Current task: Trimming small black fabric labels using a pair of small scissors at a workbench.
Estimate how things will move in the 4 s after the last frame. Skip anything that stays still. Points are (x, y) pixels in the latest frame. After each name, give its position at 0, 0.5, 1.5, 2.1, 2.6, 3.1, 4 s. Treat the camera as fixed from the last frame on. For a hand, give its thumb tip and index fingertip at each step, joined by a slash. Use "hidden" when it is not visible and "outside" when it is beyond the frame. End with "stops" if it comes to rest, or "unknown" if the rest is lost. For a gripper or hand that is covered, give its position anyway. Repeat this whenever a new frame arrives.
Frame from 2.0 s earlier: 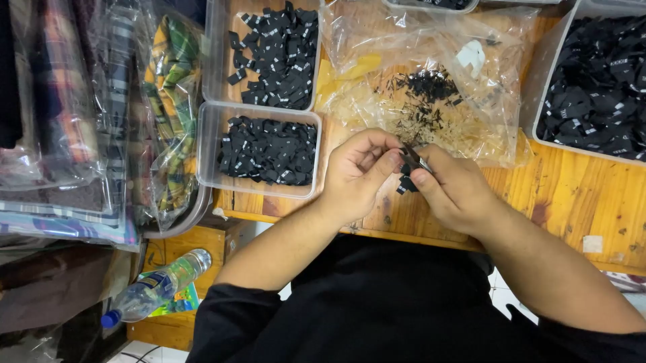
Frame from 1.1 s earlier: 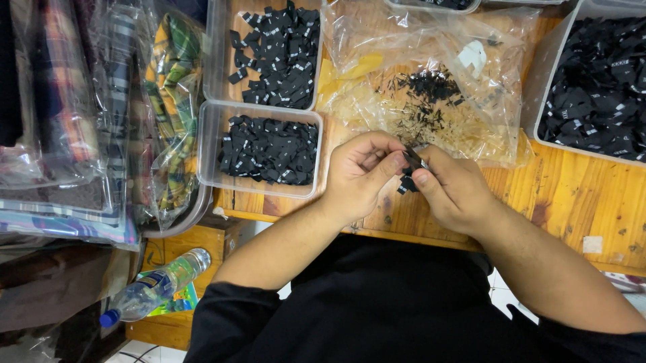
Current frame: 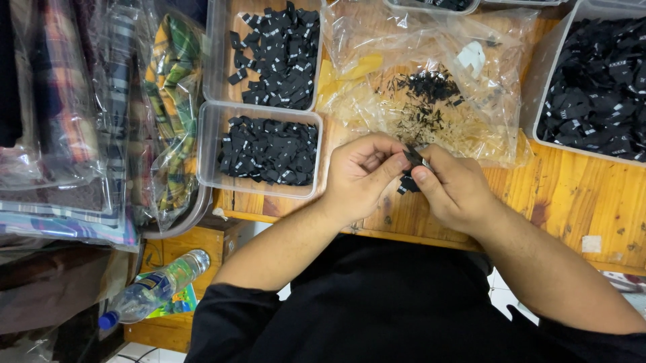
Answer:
small metal thread scissors: (418, 159) (417, 149) (449, 134) (462, 150) (467, 152) (468, 160) (474, 151)
small black fabric label: (408, 155) (411, 149) (411, 140) (290, 144) hidden hidden hidden
small black fabric label: hidden hidden hidden hidden hidden (403, 184) (429, 158)
left hand: (408, 154)/(409, 150) (409, 147)/(410, 144) (400, 149)/(410, 134) (315, 127)/(318, 113) (363, 169)/(374, 159) (403, 176)/(404, 169) (424, 154)/(428, 152)
right hand: (418, 162)/(416, 171) (423, 157)/(419, 171) (458, 149)/(432, 150) (454, 164)/(443, 147) (454, 163)/(446, 148) (451, 166)/(446, 150) (447, 153)/(446, 145)

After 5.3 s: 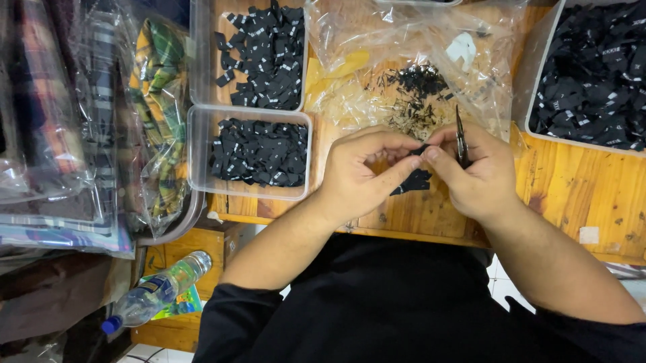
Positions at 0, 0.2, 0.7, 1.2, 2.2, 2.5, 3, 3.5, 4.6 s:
small metal thread scissors: (460, 137) (458, 140) (432, 147) (419, 152) (418, 155) stops
small black fabric label: (420, 150) (419, 148) (411, 141) (408, 149) (408, 153) stops
left hand: (421, 157)/(420, 144) (421, 152)/(419, 139) (407, 144)/(410, 132) (404, 146)/(409, 146) (405, 148)/(406, 150) (404, 150)/(407, 150) (402, 152)/(405, 153) stops
right hand: (429, 146)/(430, 138) (430, 142)/(429, 137) (433, 153)/(416, 158) (421, 158)/(414, 168) (419, 162)/(416, 171) (419, 160)/(417, 169) (420, 159)/(417, 171) stops

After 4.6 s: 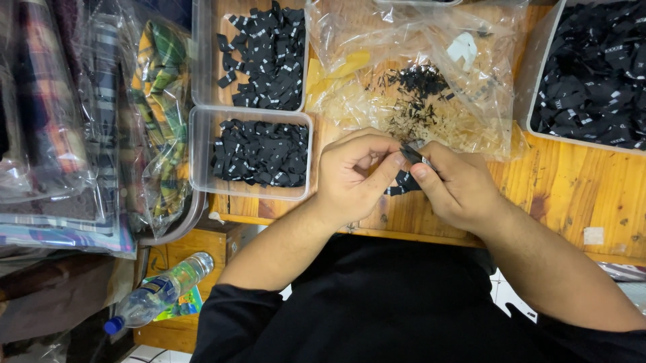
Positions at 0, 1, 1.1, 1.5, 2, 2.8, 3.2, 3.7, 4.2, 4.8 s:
small metal thread scissors: (415, 155) (412, 152) (412, 150) (418, 137) (430, 132) (417, 152) (418, 152) (416, 152) (417, 153) (432, 132)
small black fabric label: (405, 152) (404, 151) (404, 149) (405, 143) (403, 140) (404, 149) (404, 150) (405, 149) (404, 151) (398, 136)
left hand: (401, 149)/(402, 153) (404, 148)/(405, 154) (403, 147)/(404, 153) (401, 143)/(409, 140) (394, 139)/(404, 130) (404, 147)/(408, 139) (402, 149)/(405, 140) (404, 151)/(407, 145) (402, 151)/(404, 141) (396, 139)/(400, 118)
right hand: (420, 161)/(419, 175) (417, 159)/(417, 171) (418, 160)/(417, 171) (432, 142)/(422, 171) (442, 144)/(426, 166) (417, 160)/(419, 166) (417, 160)/(418, 165) (419, 155)/(419, 169) (419, 159)/(418, 168) (441, 142)/(431, 160)

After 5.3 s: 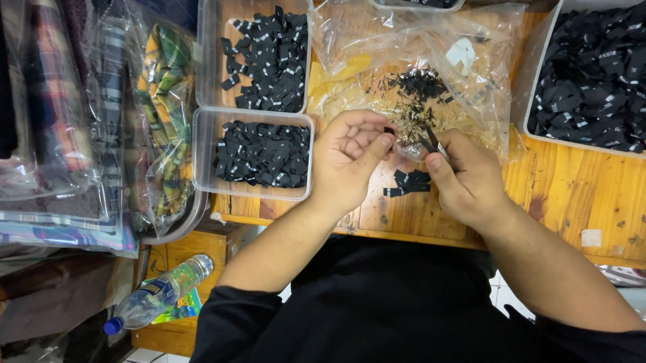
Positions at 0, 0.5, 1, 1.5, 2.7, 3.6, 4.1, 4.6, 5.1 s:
small metal thread scissors: (431, 142) (443, 147) (452, 148) (451, 150) (416, 157) (416, 157) (416, 152) stops
small black fabric label: (390, 131) (403, 140) (412, 147) (417, 149) (404, 153) stops
left hand: (387, 136)/(384, 118) (394, 141)/(392, 130) (403, 148)/(400, 137) (414, 153)/(414, 146) (400, 153)/(403, 149) stops
right hand: (434, 148)/(422, 153) (420, 153)/(423, 144) (423, 153)/(424, 145) (427, 152)/(427, 149) (418, 164)/(413, 166) (417, 164)/(415, 169) (424, 159)/(415, 172) (418, 159)/(413, 169) (424, 157)/(417, 178)

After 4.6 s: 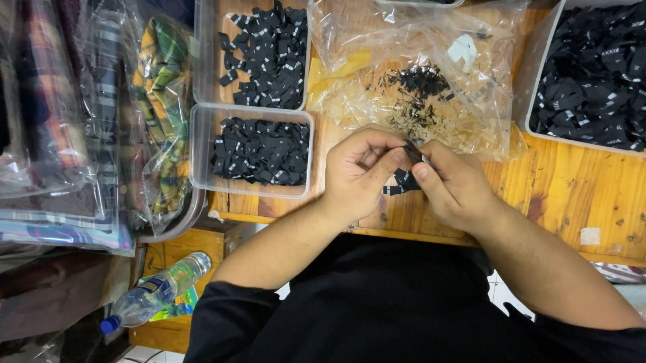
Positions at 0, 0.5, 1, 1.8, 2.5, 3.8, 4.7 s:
small metal thread scissors: (416, 153) (417, 150) (416, 155) (417, 155) (423, 147) (454, 152) (436, 164)
small black fabric label: (407, 150) (408, 149) (407, 150) (406, 150) (405, 143) (331, 148) hidden
left hand: (403, 150)/(403, 141) (405, 151)/(404, 143) (403, 152)/(404, 144) (403, 152)/(402, 145) (403, 148)/(406, 139) (324, 157)/(333, 137) outside
right hand: (419, 158)/(414, 168) (425, 155)/(417, 176) (420, 160)/(413, 173) (419, 158)/(414, 170) (429, 153)/(418, 168) (431, 158)/(433, 149) (416, 170)/(426, 150)

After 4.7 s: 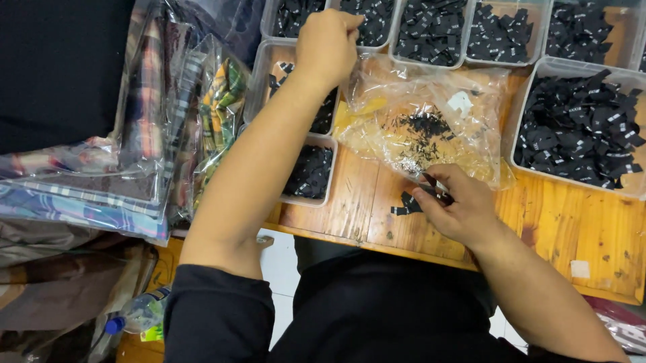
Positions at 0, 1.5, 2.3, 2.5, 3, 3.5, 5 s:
small metal thread scissors: (436, 189) (442, 188) (459, 174) (461, 174) (457, 171) (450, 164) (417, 173)
small black fabric label: (400, 211) (400, 211) (399, 212) (404, 214) (411, 172) (418, 171) (408, 168)
left hand: (348, 33)/(360, 20) (318, 56)/(334, 23) (398, 217)/(398, 208) (398, 215)/(396, 212) (410, 173)/(414, 171) (413, 166)/(421, 162) (404, 168)/(410, 163)
right hand: (419, 193)/(428, 176) (422, 182)/(423, 175) (436, 169)/(434, 162) (439, 170)/(439, 161) (438, 172)/(434, 163) (429, 170)/(430, 165) (419, 184)/(419, 189)

